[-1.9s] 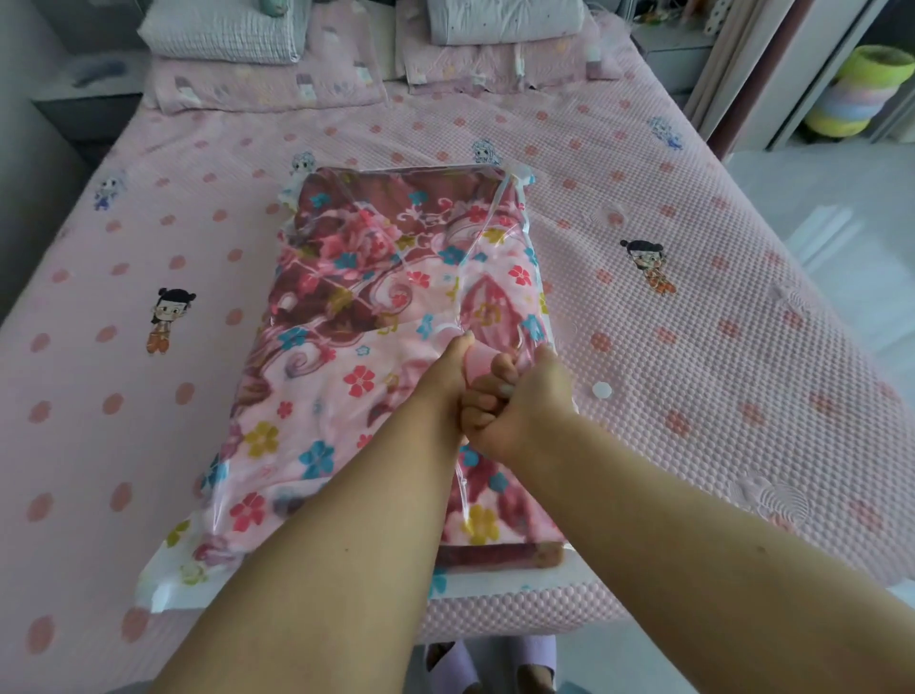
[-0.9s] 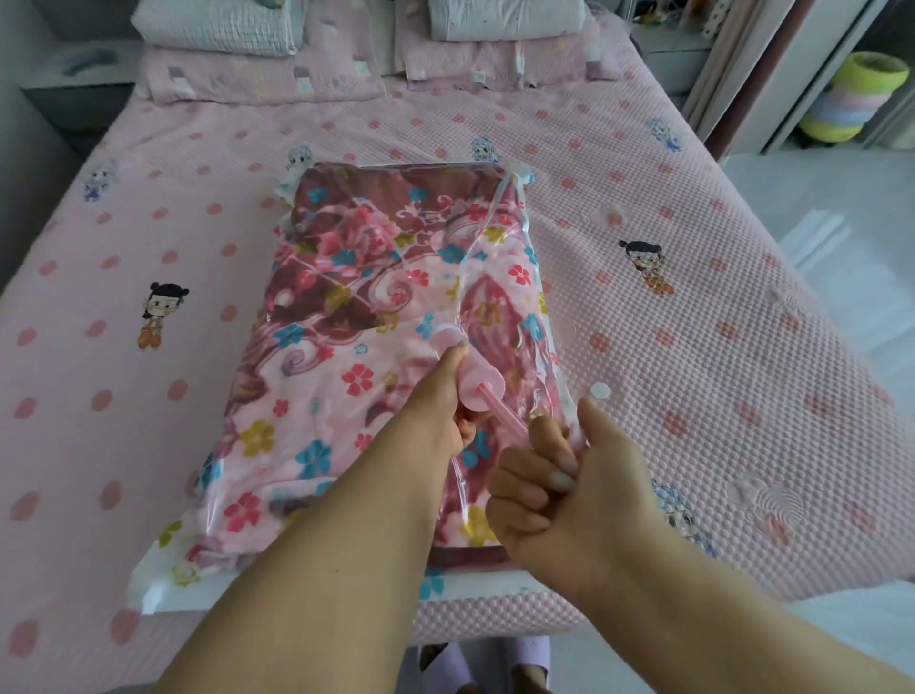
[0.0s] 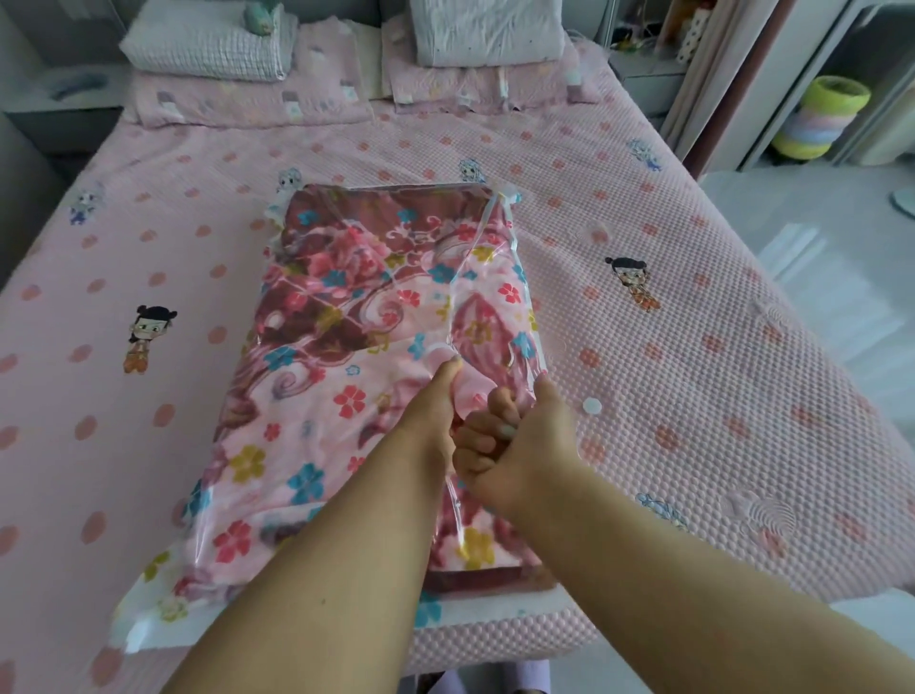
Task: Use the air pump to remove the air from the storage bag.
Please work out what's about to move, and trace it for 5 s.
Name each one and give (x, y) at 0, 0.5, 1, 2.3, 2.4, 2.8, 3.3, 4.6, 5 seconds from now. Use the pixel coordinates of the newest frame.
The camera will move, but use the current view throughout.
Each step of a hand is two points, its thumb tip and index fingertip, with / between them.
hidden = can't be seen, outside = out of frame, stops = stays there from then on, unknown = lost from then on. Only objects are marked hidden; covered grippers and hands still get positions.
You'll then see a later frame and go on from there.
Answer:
pink hand air pump: (473, 392) (473, 392) (467, 410) (478, 391) (469, 370) (465, 360) (483, 396) (479, 409) (480, 413)
left hand: (462, 358)/(490, 401) (466, 354)/(494, 395) (458, 367)/(472, 404) (466, 349)/(492, 390) (460, 351)/(489, 387) (458, 346)/(490, 378) (473, 348)/(495, 388) (466, 355)/(487, 399) (469, 362)/(481, 408)
right hand: (534, 377)/(520, 430) (540, 371)/(529, 431) (534, 404)/(527, 475) (569, 360)/(552, 427) (539, 335)/(516, 390) (525, 326)/(510, 369) (574, 367)/(563, 438) (578, 403)/(571, 473) (579, 412)/(573, 483)

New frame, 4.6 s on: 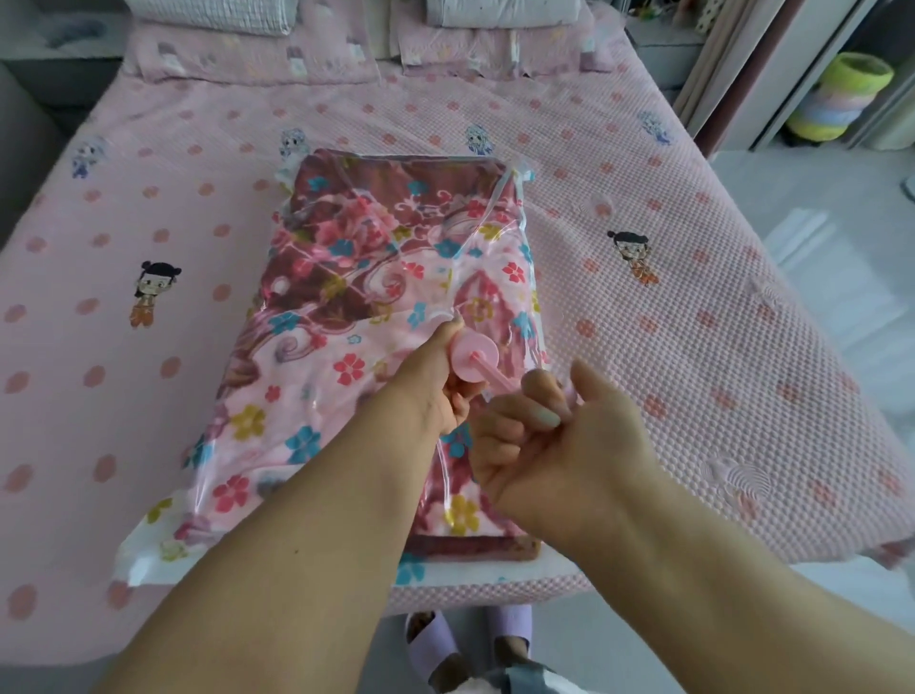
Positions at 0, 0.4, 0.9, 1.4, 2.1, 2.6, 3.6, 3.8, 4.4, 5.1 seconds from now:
left hand: (464, 310)/(483, 353) (467, 316)/(477, 360) (469, 320)/(496, 361) (464, 324)/(496, 359) (471, 325)/(499, 365) (472, 325)/(503, 362) (475, 325)/(492, 361) (473, 324)/(504, 360) (468, 322)/(484, 361) (463, 320)/(476, 357)
right hand: (567, 351)/(555, 407) (567, 359)/(556, 416) (560, 336)/(536, 375) (546, 311)/(523, 356) (556, 333)/(538, 373) (558, 328)/(536, 379) (578, 357)/(568, 414) (565, 332)/(550, 391) (559, 344)/(547, 399) (558, 355)/(551, 424)

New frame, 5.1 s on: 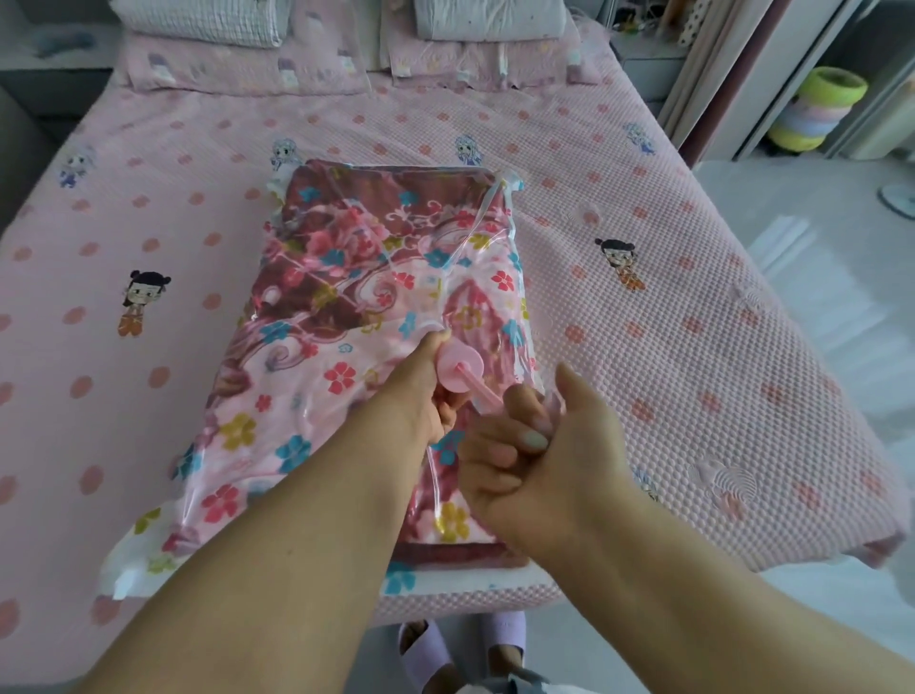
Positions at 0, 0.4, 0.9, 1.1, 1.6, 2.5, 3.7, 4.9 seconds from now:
left hand: (452, 326)/(465, 362) (453, 332)/(466, 364) (452, 329)/(474, 366) (451, 331)/(468, 365) (455, 326)/(468, 362) (460, 329)/(478, 362) (454, 333)/(483, 362) (449, 329)/(482, 373)
right hand: (543, 358)/(535, 426) (549, 363)/(541, 435) (530, 331)/(503, 377) (536, 354)/(528, 432) (553, 353)/(533, 418) (544, 329)/(518, 374) (530, 324)/(511, 377) (537, 324)/(511, 378)

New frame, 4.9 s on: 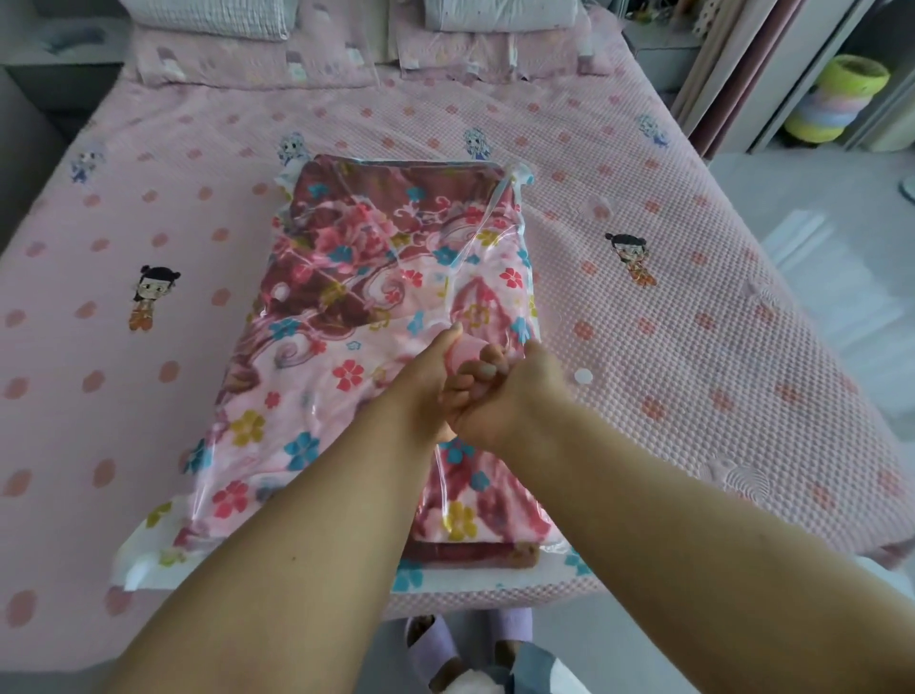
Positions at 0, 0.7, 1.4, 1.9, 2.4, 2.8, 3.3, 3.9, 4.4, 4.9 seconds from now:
pink hand air pump: (466, 352) (472, 361) (473, 375) (466, 360) (470, 367) (467, 373) (468, 378) (475, 360) (475, 377) (484, 383)
left hand: (457, 326)/(491, 371) (462, 328)/(491, 372) (462, 331)/(479, 370) (464, 340)/(493, 384) (465, 336)/(483, 380) (462, 339)/(480, 384) (456, 337)/(473, 378) (475, 333)/(486, 373) (464, 335)/(499, 383) (466, 333)/(483, 370)
right hand: (547, 322)/(521, 377) (550, 350)/(526, 399) (565, 374)/(553, 443) (531, 341)/(508, 387) (550, 349)/(533, 411) (537, 363)/(525, 423) (553, 384)/(547, 451) (542, 342)/(523, 386) (543, 370)/(533, 424) (590, 390)/(586, 463)

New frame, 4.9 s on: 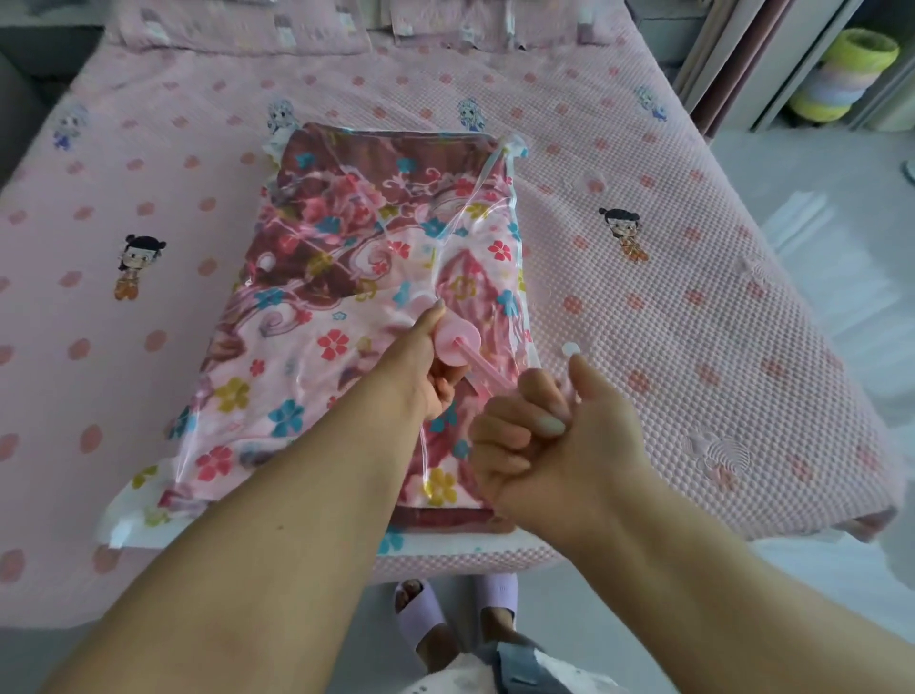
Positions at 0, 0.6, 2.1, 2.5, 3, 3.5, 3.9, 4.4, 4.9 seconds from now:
pink hand air pump: (459, 342) (457, 329) (453, 330) (450, 336) (444, 330) (451, 345) (451, 342) (447, 342) (442, 328)
left hand: (445, 296)/(462, 334) (444, 298)/(482, 342) (442, 299)/(473, 343) (444, 301)/(469, 350) (440, 298)/(470, 341) (448, 307)/(463, 346) (446, 302)/(463, 343) (443, 300)/(456, 338) (440, 302)/(466, 348)
right hand: (561, 345)/(550, 413) (536, 300)/(516, 360) (523, 316)/(503, 364) (524, 324)/(501, 376) (516, 307)/(495, 363) (519, 348)/(513, 400) (533, 341)/(517, 396) (542, 339)/(525, 401) (491, 306)/(477, 350)

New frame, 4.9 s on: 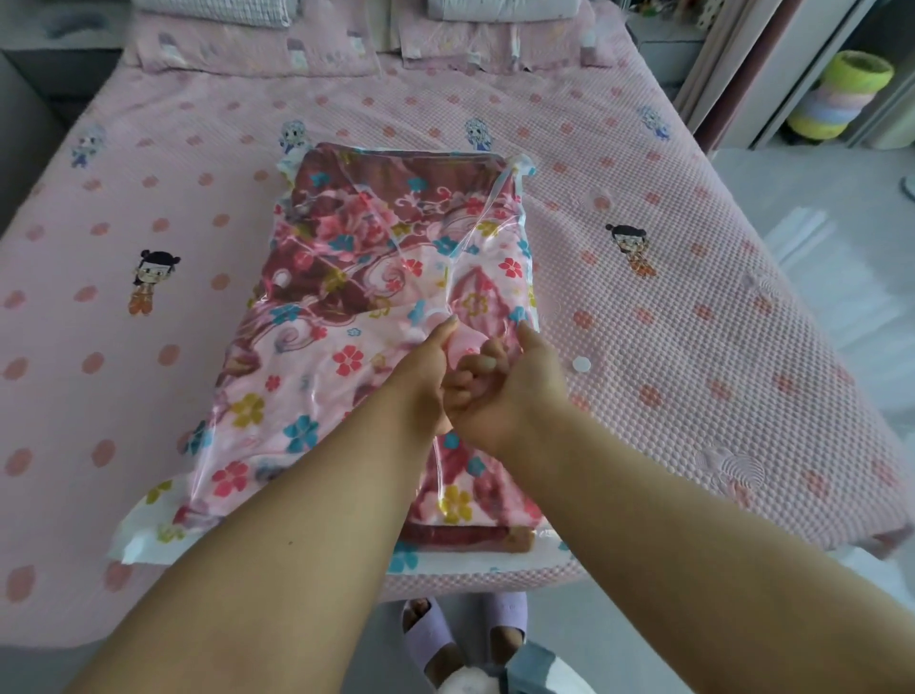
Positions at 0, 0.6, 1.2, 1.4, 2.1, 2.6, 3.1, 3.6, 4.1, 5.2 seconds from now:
pink hand air pump: (465, 345) (468, 363) (468, 332) (475, 353) (468, 350) (479, 358) (475, 360) (469, 356) (472, 367) (481, 352)
left hand: (460, 319)/(488, 364) (463, 322)/(474, 361) (455, 321)/(469, 347) (469, 318)/(479, 351) (467, 322)/(475, 357) (472, 325)/(480, 355) (474, 324)/(481, 359) (460, 328)/(481, 365) (454, 319)/(493, 374) (463, 328)/(510, 364)
right hand: (515, 323)/(504, 368) (509, 384)/(537, 417) (502, 328)/(511, 344) (519, 363)/(551, 384) (502, 350)/(520, 368) (541, 373)/(573, 396) (542, 355)/(539, 388) (562, 314)/(517, 370) (572, 341)/(540, 412) (561, 312)/(535, 363)

